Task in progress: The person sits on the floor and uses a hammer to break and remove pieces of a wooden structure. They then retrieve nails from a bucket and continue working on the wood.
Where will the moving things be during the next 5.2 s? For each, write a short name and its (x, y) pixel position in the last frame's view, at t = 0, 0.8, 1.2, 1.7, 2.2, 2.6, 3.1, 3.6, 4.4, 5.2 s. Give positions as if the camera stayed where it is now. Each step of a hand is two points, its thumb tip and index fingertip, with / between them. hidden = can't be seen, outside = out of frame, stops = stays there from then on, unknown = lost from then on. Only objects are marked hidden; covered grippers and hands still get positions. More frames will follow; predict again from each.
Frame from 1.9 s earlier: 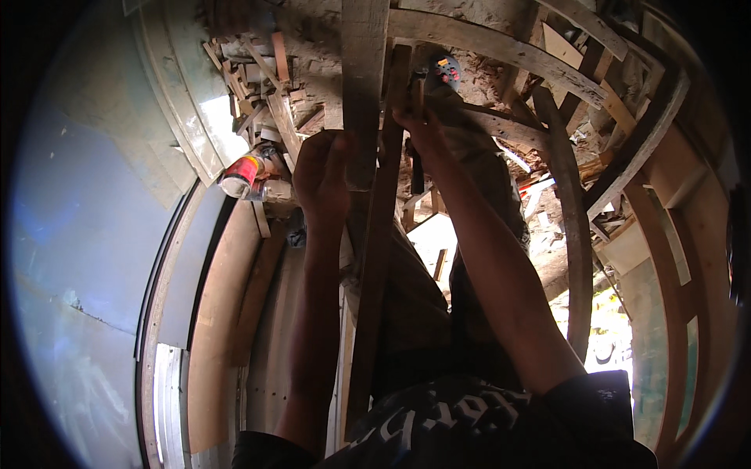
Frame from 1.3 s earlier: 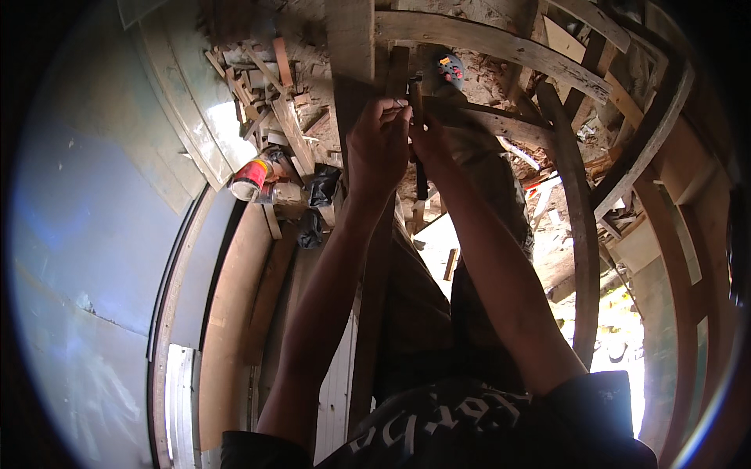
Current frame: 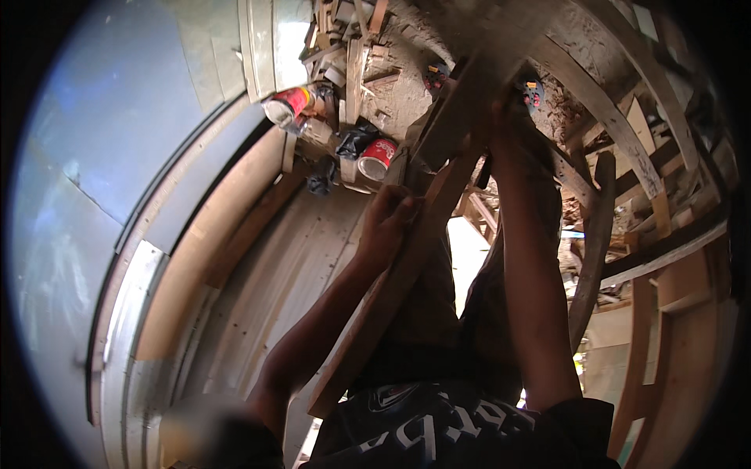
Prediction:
wooden-handled claw hammer: (493, 141) hidden hidden hidden (498, 138) (497, 124) (501, 126) (504, 124) (491, 126) (486, 125)
long narrow wooden plank: (420, 240) (435, 262) (435, 261) (431, 243) (422, 235) (423, 225) (420, 236) (420, 233) (437, 207) (449, 211)
small metal nail: hidden (406, 189) (427, 182) (415, 184) hidden hidden hidden hidden (520, 84) (471, 76)
left hand: (407, 199)/(408, 198) (411, 196)/(412, 193) (430, 188)/(428, 186) (417, 194)/(418, 192) (405, 191)/(406, 188) (403, 195)/(404, 191) (404, 202)/(405, 198) (432, 142)/(434, 135) (526, 98)/(524, 89) (474, 70)/(468, 70)
right hand: (493, 108)/(484, 112) (517, 123)/(506, 122) (515, 126)/(504, 123) (509, 122)/(500, 127) (495, 116)/(491, 116) (488, 102)/(491, 112) (484, 108)/(504, 110) (488, 106)/(490, 121) (483, 119)/(475, 119) (477, 114)/(466, 117)

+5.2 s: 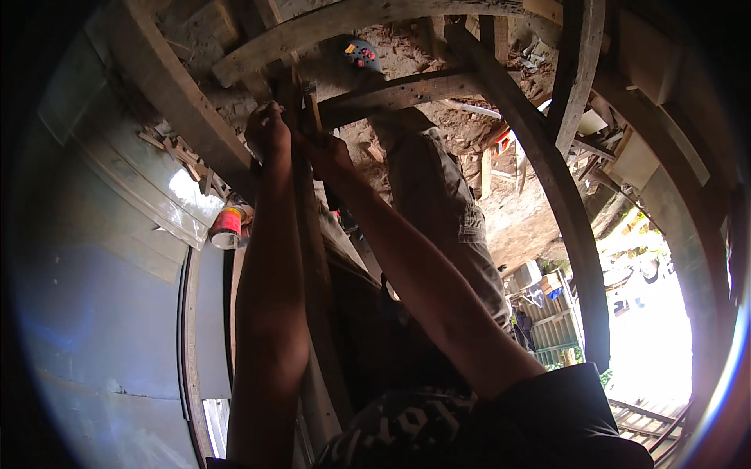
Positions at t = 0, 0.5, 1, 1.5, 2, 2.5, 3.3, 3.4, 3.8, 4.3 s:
wooden-handled claw hammer: (317, 131) (319, 131) (321, 132) (316, 132) (319, 131) (331, 121) (298, 98) (295, 97) (299, 106) (330, 83)
left hand: (273, 103)/(273, 106) (274, 103)/(273, 103) (273, 103)/(273, 104) (271, 105)/(273, 106) (275, 104)/(274, 106) (279, 104)/(276, 102) (277, 108)/(279, 103) (278, 108)/(279, 104) (279, 108)/(281, 104) (291, 107)/(285, 106)
right hand: (296, 135)/(300, 142) (296, 141)/(300, 142) (302, 141)/(308, 142) (301, 138)/(308, 139) (304, 138)/(308, 138) (316, 137)/(320, 129) (301, 114)/(318, 112) (298, 112)/(315, 112) (297, 126)/(312, 113) (325, 112)/(340, 107)

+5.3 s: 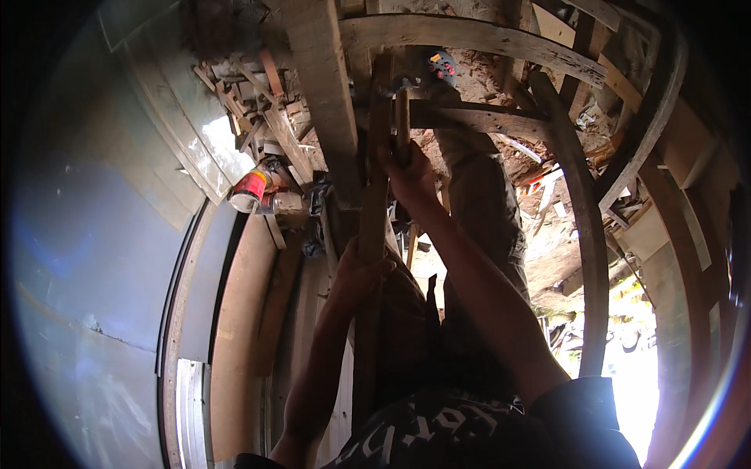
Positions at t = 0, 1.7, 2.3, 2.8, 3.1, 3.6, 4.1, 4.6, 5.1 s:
wooden-handled claw hammer: (402, 141) (418, 102) (412, 61) (410, 98) (408, 98) (439, 63) (476, 34) (437, 112) (446, 121)
right hand: (380, 147)/(388, 148) (424, 115)/(433, 114) (411, 89)/(418, 88) (421, 112)/(431, 118) (423, 107)/(430, 113) (435, 103)/(444, 100) (448, 78)/(456, 64) (438, 118)/(444, 127) (443, 138)/(440, 158)

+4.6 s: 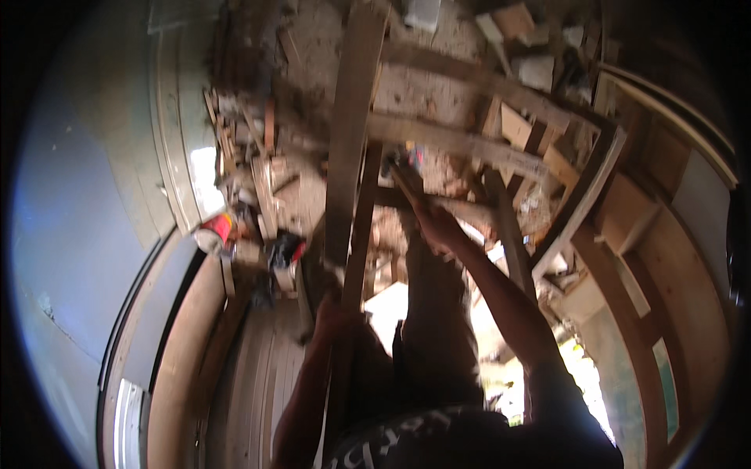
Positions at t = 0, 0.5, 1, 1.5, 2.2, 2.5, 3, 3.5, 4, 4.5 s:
wooden-handled claw hammer: (413, 196) (416, 203) (396, 197) (371, 195) (378, 203) (385, 215) (388, 226) (408, 183) (403, 194) (405, 159)
long narrow wooden plank: (353, 287) (354, 288) (352, 290) (352, 285) (355, 293) (357, 306) (367, 308) (355, 297) stops
left hand: (365, 315)/(349, 295) (365, 313)/(343, 294) (364, 314)/(346, 298) (346, 283)/(362, 297) (351, 284)/(364, 301) (355, 283)/(368, 294) (364, 279)/(375, 292) (351, 282)/(364, 299) stops
right hand: (414, 201)/(415, 208) (412, 216)/(406, 232) (393, 211)/(385, 215) (373, 206)/(371, 220) (378, 206)/(376, 221) (383, 206)/(380, 220) (389, 202)/(382, 216) (412, 196)/(404, 205) (403, 207)/(402, 211) (408, 187)/(403, 191)

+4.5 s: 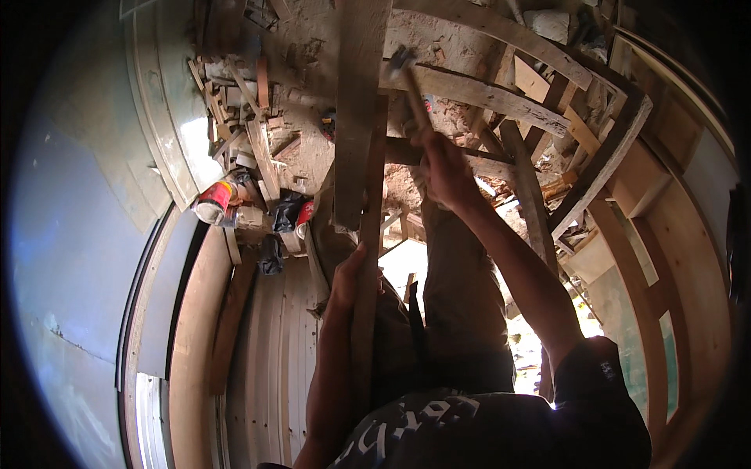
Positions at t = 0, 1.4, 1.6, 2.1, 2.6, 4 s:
wooden-handled claw hammer: (419, 111) (445, 131) (409, 160) (389, 153) (410, 154) (499, 61)
left hand: (360, 244)/(377, 263) (358, 246)/(372, 262) (357, 249)/(373, 265) (352, 231)/(381, 254) (353, 237)/(375, 258) (350, 240)/(377, 257)
right hand: (425, 142)/(417, 146) (432, 150)/(433, 169) (397, 179)/(401, 187) (378, 173)/(382, 189) (413, 173)/(412, 184) (467, 113)/(455, 115)

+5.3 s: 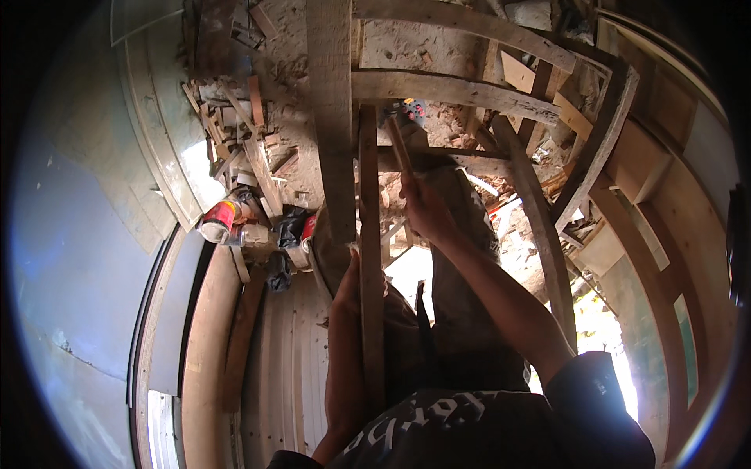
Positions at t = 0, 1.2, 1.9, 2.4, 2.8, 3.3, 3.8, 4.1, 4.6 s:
wooden-handled claw hammer: (401, 155) (413, 154) (433, 130) (416, 167) (425, 176) (398, 194) (401, 201) stops
long narrow wooden plank: (371, 260) (373, 257) (367, 257) (362, 263) (357, 266) (357, 275) (327, 277) (337, 271) (341, 250)
left hand: (351, 249)/(379, 266) (350, 249)/(379, 266) (343, 248)/(380, 261) (366, 288)/(360, 280) (369, 290)/(357, 283) (356, 284)/(362, 283) (333, 280)/(345, 279) (320, 297)/(347, 309) (317, 298)/(331, 299)
right hand: (402, 178)/(404, 197) (415, 162)/(413, 176) (423, 154)/(427, 179) (412, 189)/(411, 213) (419, 196)/(419, 215) (392, 219)/(387, 226) (389, 210)/(377, 229) (383, 208)/(372, 224) (377, 218)/(366, 219)

